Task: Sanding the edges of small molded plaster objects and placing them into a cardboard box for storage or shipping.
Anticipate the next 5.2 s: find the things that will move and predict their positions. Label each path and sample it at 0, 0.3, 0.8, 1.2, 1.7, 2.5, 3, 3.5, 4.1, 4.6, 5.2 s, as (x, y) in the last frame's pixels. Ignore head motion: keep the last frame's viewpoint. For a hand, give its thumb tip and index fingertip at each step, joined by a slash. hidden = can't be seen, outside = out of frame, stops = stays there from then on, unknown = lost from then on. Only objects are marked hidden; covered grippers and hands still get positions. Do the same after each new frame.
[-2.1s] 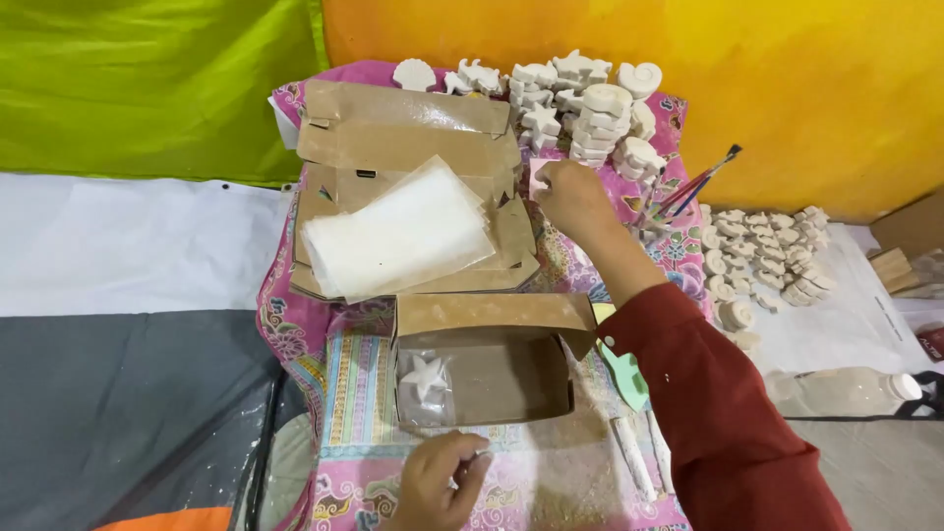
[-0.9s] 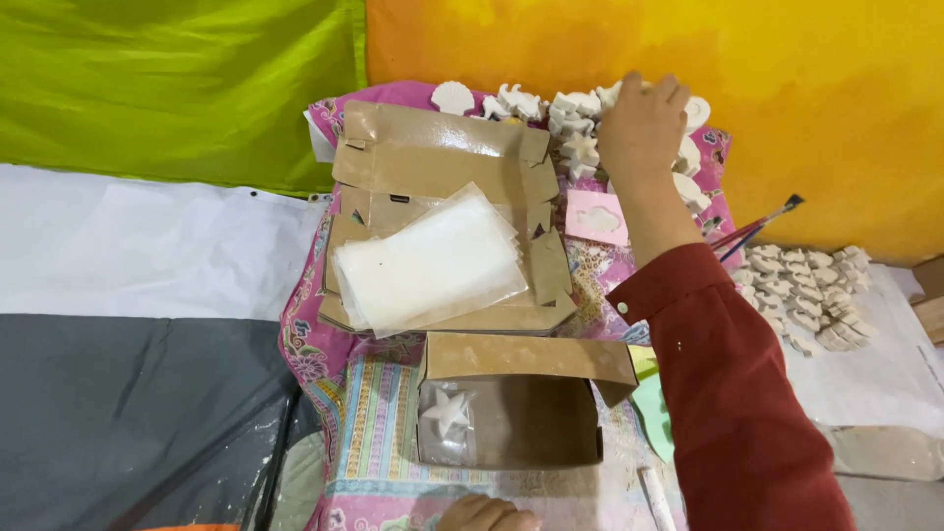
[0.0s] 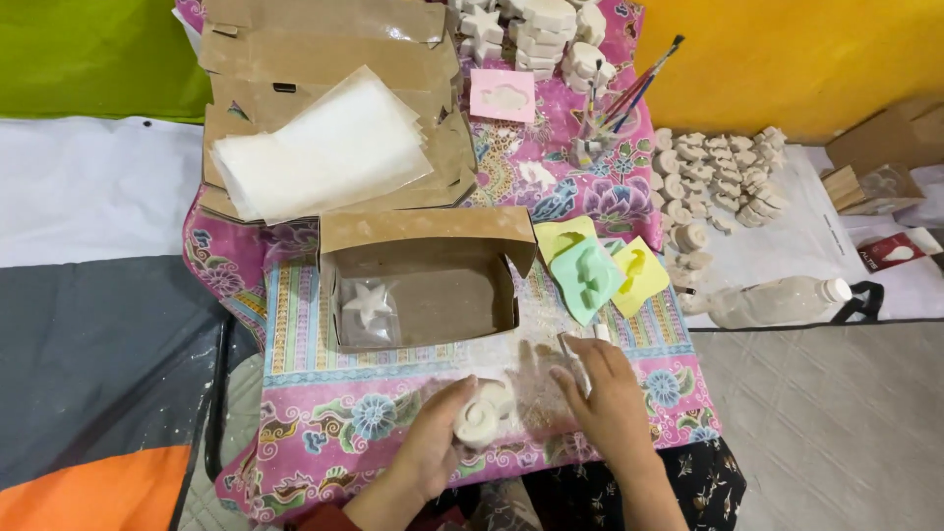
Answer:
white plaster spiral shell: (482, 413) (488, 395) (505, 397) (504, 401) (504, 399) (501, 396) (502, 401) (500, 405) (496, 404) (501, 399) (501, 394)
white sandpaper roll: (575, 364) (573, 361) (544, 387) (533, 387) (538, 385) (546, 376) (534, 382) (527, 390) (522, 386) (549, 375) (542, 388)
left hand: (472, 384)/(496, 391) (473, 368)/(494, 375) (494, 369)/(510, 369) (497, 370)/(508, 368) (497, 371)/(510, 373) (495, 367)/(511, 373) (497, 369)/(514, 375) (498, 377)/(508, 379) (496, 375)/(507, 378) (497, 372)/(512, 373) (508, 380)/(511, 373)
right hand: (558, 382)/(565, 348) (579, 381)/(586, 369) (544, 400)/(546, 384) (534, 397)/(538, 380) (535, 396)/(540, 382) (543, 394)/(547, 382) (538, 398)/(541, 385) (533, 403)/(536, 389) (530, 402)/(533, 388) (547, 393)/(548, 384) (544, 400)/(543, 390)

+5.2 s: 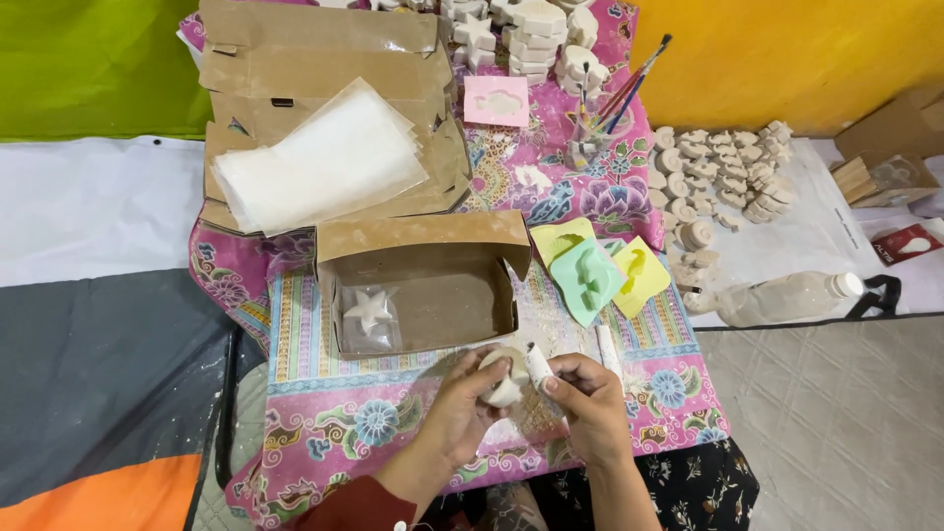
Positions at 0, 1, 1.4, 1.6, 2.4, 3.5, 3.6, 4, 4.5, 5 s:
white sandpaper roll: (541, 370) (527, 371) (521, 379) (533, 360) (538, 362) (531, 376) (537, 367) (533, 373) (535, 365) (525, 368)
right hand: (544, 382)/(543, 372) (531, 381)/(531, 364) (527, 389)/(527, 371) (535, 367)/(535, 352) (541, 374)/(540, 357) (538, 383)/(539, 365) (541, 376)/(542, 358) (543, 380)/(543, 361) (544, 371)/(542, 355) (535, 380)/(537, 365)

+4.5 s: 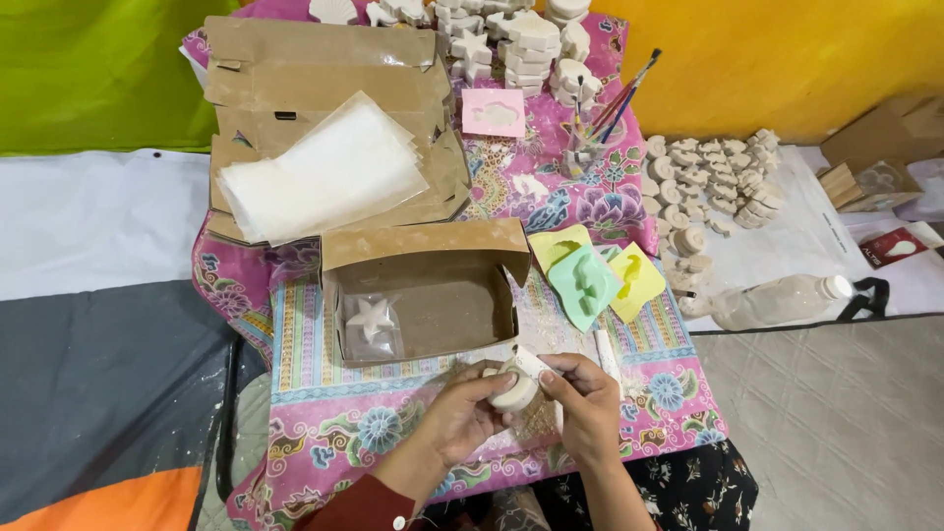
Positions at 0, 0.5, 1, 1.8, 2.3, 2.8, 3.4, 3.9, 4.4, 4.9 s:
white plaster spiral shell: (512, 388) (504, 385) (508, 391) (510, 384) (507, 387) (510, 391) (510, 392) (510, 391) (498, 387) (494, 373)
white sandpaper roll: (537, 369) (528, 372) (532, 380) (535, 358) (529, 364) (531, 365) (533, 361) (544, 357) (524, 370) (503, 394)
left hand: (512, 381)/(507, 372) (499, 374)/(509, 370) (508, 381)/(517, 377) (509, 378)/(511, 355) (508, 380)/(514, 367) (510, 382)/(517, 366) (508, 385)/(515, 364) (508, 385)/(517, 362) (492, 377)/(505, 366) (481, 356)/(517, 350)
right hand: (546, 375)/(543, 359) (537, 384)/(539, 368) (538, 389)/(537, 371) (543, 368)/(542, 351) (536, 370)/(532, 356) (535, 374)/(536, 357) (539, 372)/(541, 356) (548, 369)/(550, 354) (534, 382)/(536, 364) (506, 403)/(513, 385)

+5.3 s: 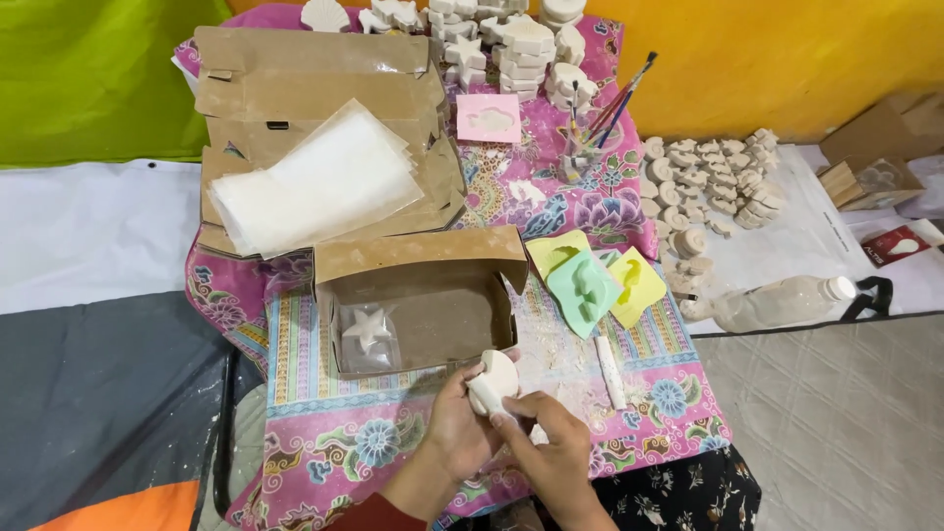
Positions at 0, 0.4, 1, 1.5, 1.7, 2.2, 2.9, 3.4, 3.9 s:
white sandpaper roll: (497, 403) (493, 392) (516, 364) (518, 374) (492, 400) (517, 380) (489, 404) (486, 409) (504, 399)
right hand: (503, 412)/(510, 399) (495, 409)/(504, 397) (521, 383)/(524, 374) (519, 401)/(522, 392) (499, 416)/(503, 404) (521, 398)/(524, 390) (500, 418)/(505, 406) (491, 423)/(497, 409) (507, 414)/(514, 404)

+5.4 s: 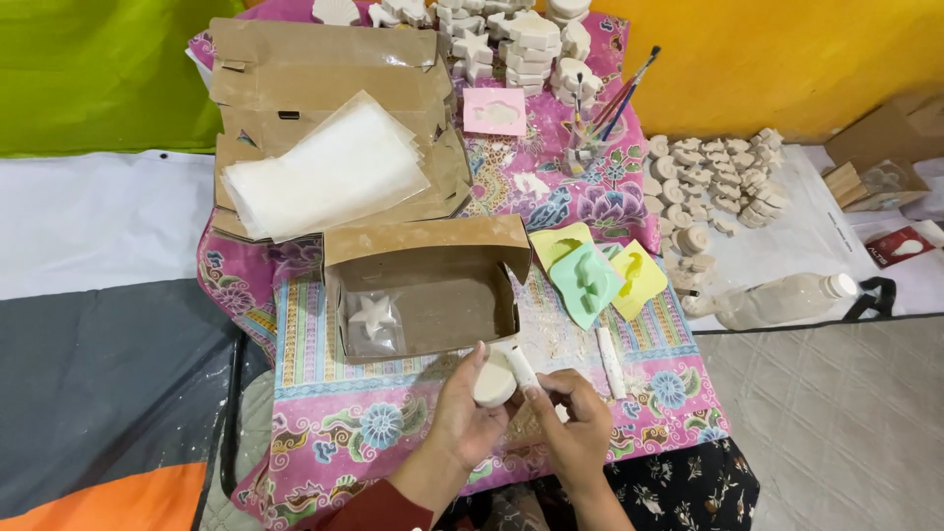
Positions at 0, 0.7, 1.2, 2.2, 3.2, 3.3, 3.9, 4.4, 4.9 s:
white plaster spiral shell: (494, 379) (500, 386) (497, 386) (485, 380) (483, 382) (486, 386) (472, 374) stops
white sandpaper roll: (525, 373) (533, 363) (525, 368) (517, 373) (490, 381) (510, 363) (499, 384) (494, 384) (516, 374)
left hand: (483, 344)/(498, 349) (506, 362)/(504, 361) (500, 364)/(504, 357) (478, 349)/(507, 355) (467, 351)/(504, 351) (465, 353)/(495, 360) (449, 351)/(489, 337) (438, 348)/(481, 334) (436, 348)/(478, 336)
right hand: (528, 393)/(532, 383) (537, 373)/(538, 360) (534, 385)/(534, 372) (519, 401)/(525, 386) (499, 395)/(503, 382) (514, 382)/(518, 371) (507, 402)/(510, 394) (503, 402)/(507, 393) (521, 397)/(524, 390)

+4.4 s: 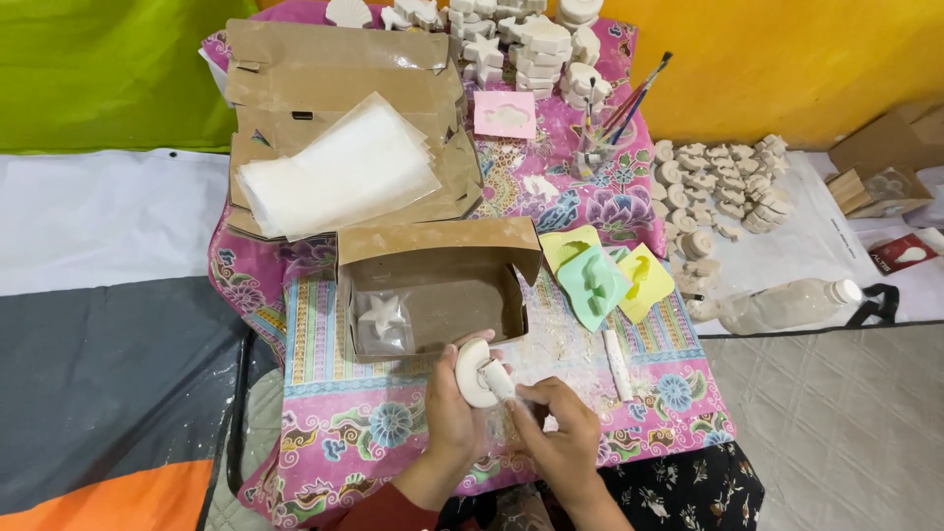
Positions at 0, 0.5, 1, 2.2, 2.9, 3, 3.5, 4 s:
white plaster spiral shell: (476, 373) (476, 375) (478, 376) (495, 389) (499, 398) (497, 399) (497, 399) (492, 389)
white sandpaper roll: (503, 385) (525, 375) (513, 390) (523, 371) (520, 362) (519, 367) (514, 368) (527, 370)
left hand: (447, 349)/(490, 336) (445, 349)/(487, 337) (450, 351)/(490, 338) (490, 341)/(509, 359) (501, 363)/(506, 364) (501, 358)/(514, 363) (499, 359)/(508, 368) (486, 344)/(505, 362)
right hand: (512, 403)/(516, 394) (529, 398)/(533, 391) (528, 410)/(526, 399) (534, 389)/(534, 376) (527, 383)/(532, 367) (525, 390)/(530, 373) (523, 388)/(526, 371) (533, 392)/(535, 380)

